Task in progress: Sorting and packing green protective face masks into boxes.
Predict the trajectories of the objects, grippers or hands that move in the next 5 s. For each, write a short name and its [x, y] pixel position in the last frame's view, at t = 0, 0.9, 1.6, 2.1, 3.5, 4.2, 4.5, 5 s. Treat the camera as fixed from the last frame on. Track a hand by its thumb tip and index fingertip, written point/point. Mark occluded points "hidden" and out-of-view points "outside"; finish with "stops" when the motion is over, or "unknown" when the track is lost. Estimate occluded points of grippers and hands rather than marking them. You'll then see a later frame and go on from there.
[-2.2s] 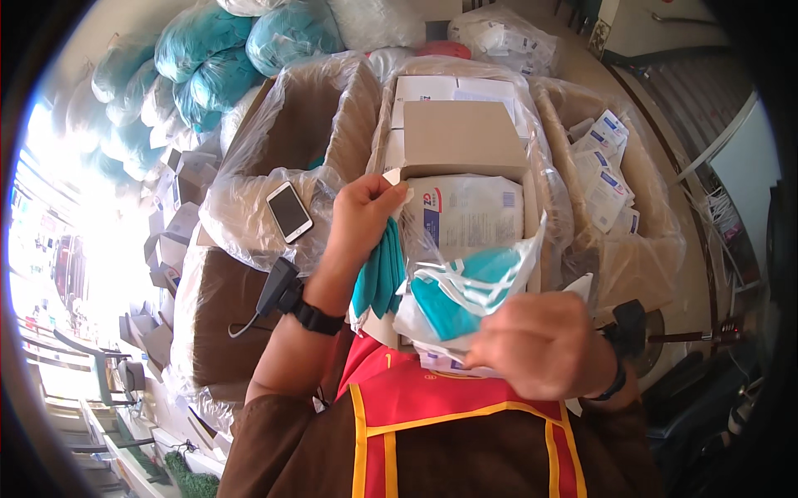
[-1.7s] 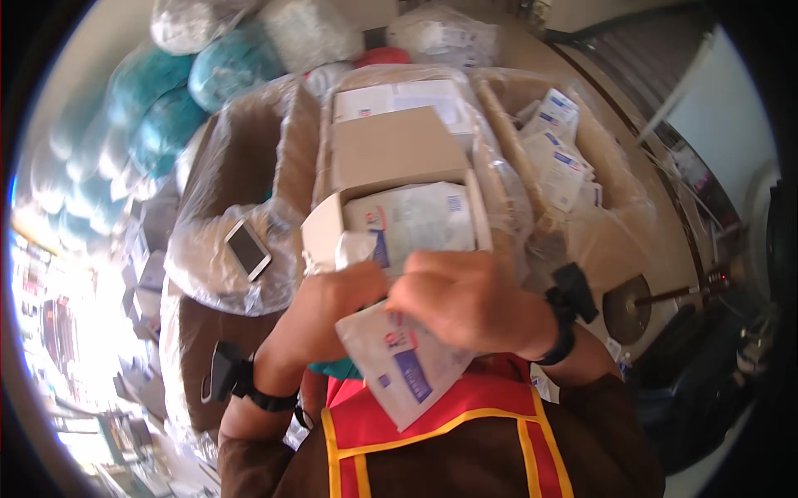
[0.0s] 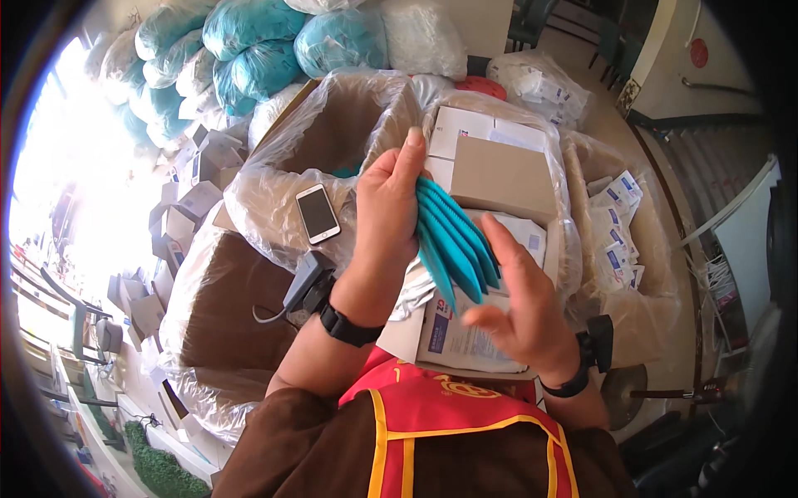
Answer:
stack of teal face masks with white straps: [454, 242] [530, 194] [483, 156] [353, 161] [474, 355] [404, 306] [393, 284] [423, 318]
left hand: [417, 138]/[427, 178] [505, 247]/[515, 206] [500, 209]/[488, 182] [346, 185]/[402, 167] [441, 337]/[452, 326] [364, 306]/[371, 280] [342, 284]/[358, 263] [380, 323]/[419, 296]
right hand: [467, 289]/[470, 228] [574, 218]/[573, 150] [490, 261]/[495, 212] [486, 307]/[476, 305] [501, 332]/[507, 323] [578, 393]/[591, 384] [597, 381]/[605, 376] [581, 315]/[575, 327]

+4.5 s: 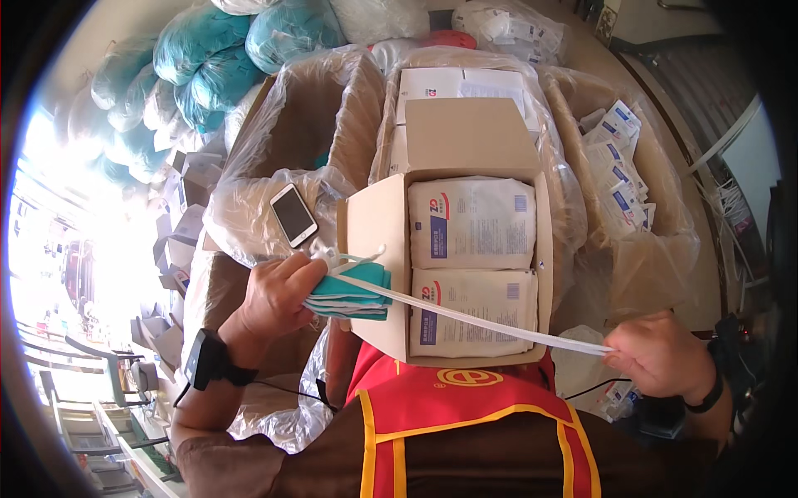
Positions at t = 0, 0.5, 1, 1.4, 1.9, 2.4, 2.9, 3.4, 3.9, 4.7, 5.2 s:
stack of teal face masks with white straps: [350, 290] [395, 317] [426, 344] [434, 347] [374, 333] [248, 275] [268, 261] [313, 278] [368, 293] [334, 179] [349, 131]
left hand: [313, 292]/[320, 269] [354, 327]/[383, 297] [381, 357]/[415, 341] [391, 348]/[416, 320] [343, 333]/[351, 303] [221, 278]/[236, 236] [284, 246]/[289, 201] [328, 278]/[346, 235] [335, 290]/[341, 266] [301, 192]/[329, 176] [282, 149]/[355, 135]
right hand: [607, 362]/[615, 356] [581, 287]/[575, 301] [459, 331]/[457, 330] [454, 336]/[460, 329] [595, 376]/[598, 373] [664, 259]/[656, 279] [456, 241]/[444, 255] [425, 298]/[413, 300] [519, 331]/[519, 341] [476, 217]/[466, 246] [455, 290]/[429, 316]

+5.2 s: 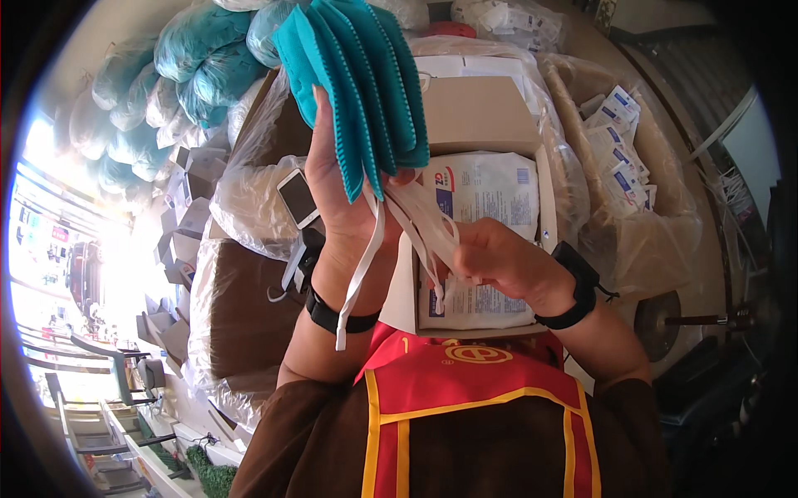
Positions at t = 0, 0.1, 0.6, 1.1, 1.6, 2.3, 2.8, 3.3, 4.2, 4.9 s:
stack of teal face masks with white straps: [358, 93] [357, 90] [449, 138] [446, 273] [391, 262] [490, 163] [467, 94] [481, 282] [266, 180] [424, 237]
left hand: [297, 110]/[363, 95] [304, 101]/[365, 90] [415, 137]/[428, 119] [407, 280]/[408, 251] [359, 262]/[357, 242] [483, 172]/[480, 128] [450, 99]/[458, 93] [461, 282]/[468, 234] [253, 185]/[242, 175] [421, 235]/[405, 199]
right hand: [459, 244]/[435, 276] [448, 255]/[427, 272] [513, 237]/[511, 250] [552, 286]/[559, 304] [590, 300]/[598, 316] [543, 181]/[522, 195] [464, 259]/[469, 271] [548, 203]/[526, 217] [631, 279]/[624, 301] [630, 321]/[622, 317]

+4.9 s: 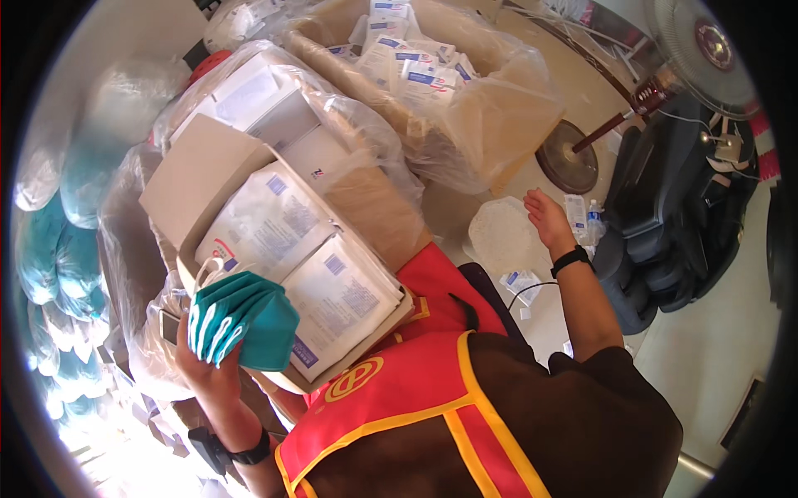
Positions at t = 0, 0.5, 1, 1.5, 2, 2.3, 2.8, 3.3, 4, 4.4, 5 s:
stack of teal face masks with white straps: [243, 321] [268, 312] [250, 237] [238, 238] [232, 275] [284, 347] [302, 434] [300, 433] [297, 431] [307, 430] [211, 283]
left hand: [236, 325]/[207, 302] [266, 319]/[232, 294] [273, 324]/[252, 300] [214, 294]/[196, 269] [262, 313]/[239, 288] [308, 386]/[296, 372] [312, 469]/[304, 465] [344, 391]/[321, 360] [329, 469]/[314, 453] [317, 465]/[311, 451] [233, 332]/[203, 318]
right hand: [537, 192]/[527, 193] [302, 306]/[236, 264] [216, 202]/[208, 182] [275, 239]/[256, 241] [275, 357]/[266, 345] [327, 473]/[334, 458] outside/[471, 491] [300, 425]/[320, 431] outside/[470, 478] [508, 477]/[501, 438] [313, 278]/[303, 280]

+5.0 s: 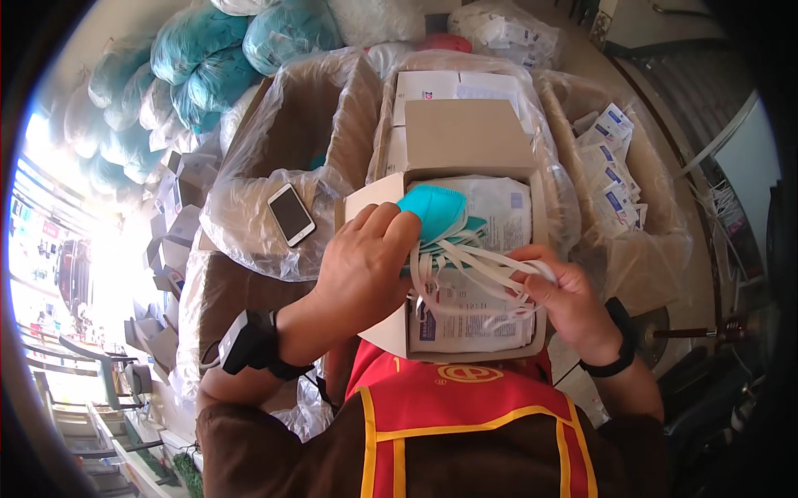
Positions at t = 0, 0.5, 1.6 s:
stack of teal face masks with white straps: [436, 219] [456, 238] [434, 220]
left hand: [404, 265]/[407, 236] [419, 284]/[429, 251] [405, 269]/[412, 251]
right hand: [525, 284]/[506, 278] [499, 351]/[494, 317] [459, 350]/[447, 329]

